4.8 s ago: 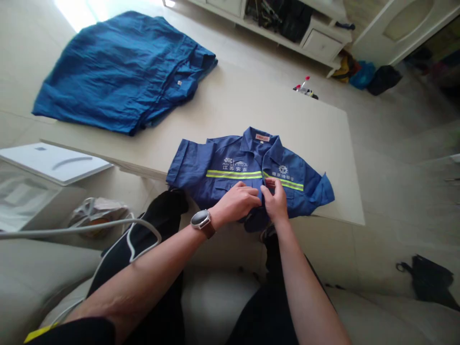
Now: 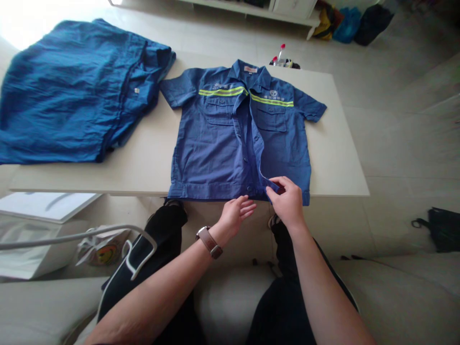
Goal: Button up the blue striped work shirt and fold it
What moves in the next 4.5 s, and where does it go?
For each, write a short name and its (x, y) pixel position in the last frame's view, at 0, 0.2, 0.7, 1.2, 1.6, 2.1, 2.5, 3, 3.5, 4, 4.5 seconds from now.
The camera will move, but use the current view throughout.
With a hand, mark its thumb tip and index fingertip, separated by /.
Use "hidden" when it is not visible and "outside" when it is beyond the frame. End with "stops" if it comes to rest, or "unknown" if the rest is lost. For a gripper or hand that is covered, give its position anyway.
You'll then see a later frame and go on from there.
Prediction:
left hand: (246, 197)/(249, 197) (246, 194)/(249, 195) (247, 192)/(239, 193) (249, 191)/(245, 193) (249, 192)/(247, 193) (249, 190)/(244, 194) (251, 189)/(244, 196) (252, 189)/(248, 201) (252, 189)/(249, 200) (251, 188)/(250, 192) (255, 190)/(248, 198)
right hand: (269, 186)/(266, 183) (267, 187)/(265, 185) (263, 188)/(260, 186) (260, 187)/(258, 185) (251, 191)/(249, 189) (254, 191)/(251, 190) (263, 185)/(263, 183) (286, 175)/(288, 174) (256, 185)/(255, 184) (252, 189)/(252, 186) (253, 191)/(251, 188)

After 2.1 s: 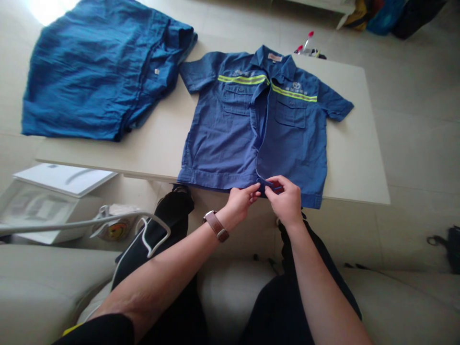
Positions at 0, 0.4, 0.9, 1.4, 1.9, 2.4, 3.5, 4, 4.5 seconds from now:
left hand: (262, 184)/(257, 188) (265, 183)/(257, 190) (266, 183)/(260, 195) (266, 184)/(261, 194) (265, 182)/(263, 186) (269, 185)/(260, 192) (263, 180)/(259, 186) (264, 178)/(257, 178) (267, 180)/(262, 180)
right hand: (267, 186)/(265, 184) (278, 180)/(277, 178) (305, 172)/(306, 172) (271, 180)/(270, 179) (266, 183)/(266, 180) (267, 185)/(265, 183) (267, 182)/(267, 186) stops

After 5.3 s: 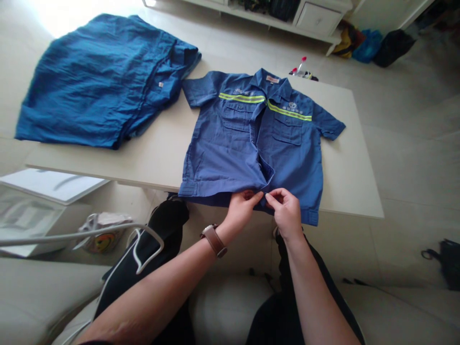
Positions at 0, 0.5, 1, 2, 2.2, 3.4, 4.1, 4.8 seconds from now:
left hand: (266, 191)/(260, 197) (268, 195)/(262, 200) (265, 194)/(262, 198) (266, 190)/(260, 199) (263, 190)/(259, 199) (271, 196)/(264, 198) (267, 197)/(264, 199) (250, 199)/(256, 206)
right hand: (265, 193)/(268, 196) (266, 193)/(267, 196) (267, 192)/(268, 197) (268, 194)/(267, 199) (267, 195)/(266, 200) (269, 191)/(271, 197) (269, 193)/(271, 198) (274, 191)/(274, 193)

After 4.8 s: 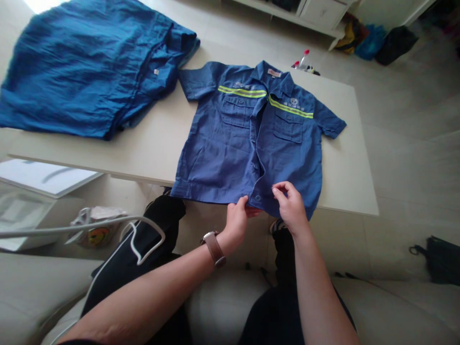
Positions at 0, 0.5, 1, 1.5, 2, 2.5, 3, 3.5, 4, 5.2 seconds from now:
blue work shirt with yellow stripes: (254, 139) (256, 145) (255, 146) (255, 151) (254, 152) (253, 152) (254, 152) (254, 152) (253, 152) (255, 158)
left hand: (249, 195)/(255, 203) (272, 240)/(270, 261) (250, 191)/(251, 193) (257, 193)/(251, 190) (255, 193)/(253, 192) (251, 193)/(255, 189) (248, 192)/(255, 192) (256, 194)/(256, 192) (253, 193)/(252, 190) (248, 213)/(255, 215)
right hand: (274, 187)/(273, 189) (258, 194)/(266, 189) (270, 192)/(266, 184) (265, 197)/(265, 199) (263, 197)/(263, 196) (258, 194)/(259, 191) (257, 193)/(257, 191) (259, 194)/(258, 195) (259, 192)/(259, 195) (259, 192)/(267, 194)

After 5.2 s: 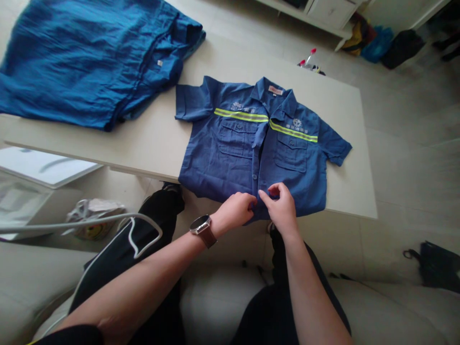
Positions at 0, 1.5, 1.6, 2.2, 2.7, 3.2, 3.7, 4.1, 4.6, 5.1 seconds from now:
left hand: (248, 210)/(255, 213) (255, 186)/(257, 185) (256, 186)/(259, 186) (255, 186)/(258, 188) (253, 187)/(259, 189) (264, 191)/(261, 191) (260, 188)/(258, 187) stops

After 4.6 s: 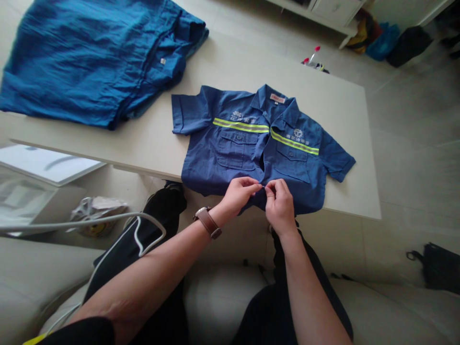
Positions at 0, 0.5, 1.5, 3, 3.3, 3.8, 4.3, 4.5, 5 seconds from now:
left hand: (264, 186)/(259, 186) (263, 188)/(259, 187) (257, 194)/(260, 184) (261, 183)/(263, 182) (261, 183)/(265, 185) (270, 190)/(268, 190) (265, 188)/(264, 185) (268, 188)/(265, 187) (265, 187)/(256, 182)
right hand: (269, 187)/(267, 192) (267, 188)/(268, 192) (265, 187)/(268, 191) (267, 193)/(266, 182) (267, 191)/(266, 181) (272, 188)/(265, 185) (271, 188)/(266, 187) stops

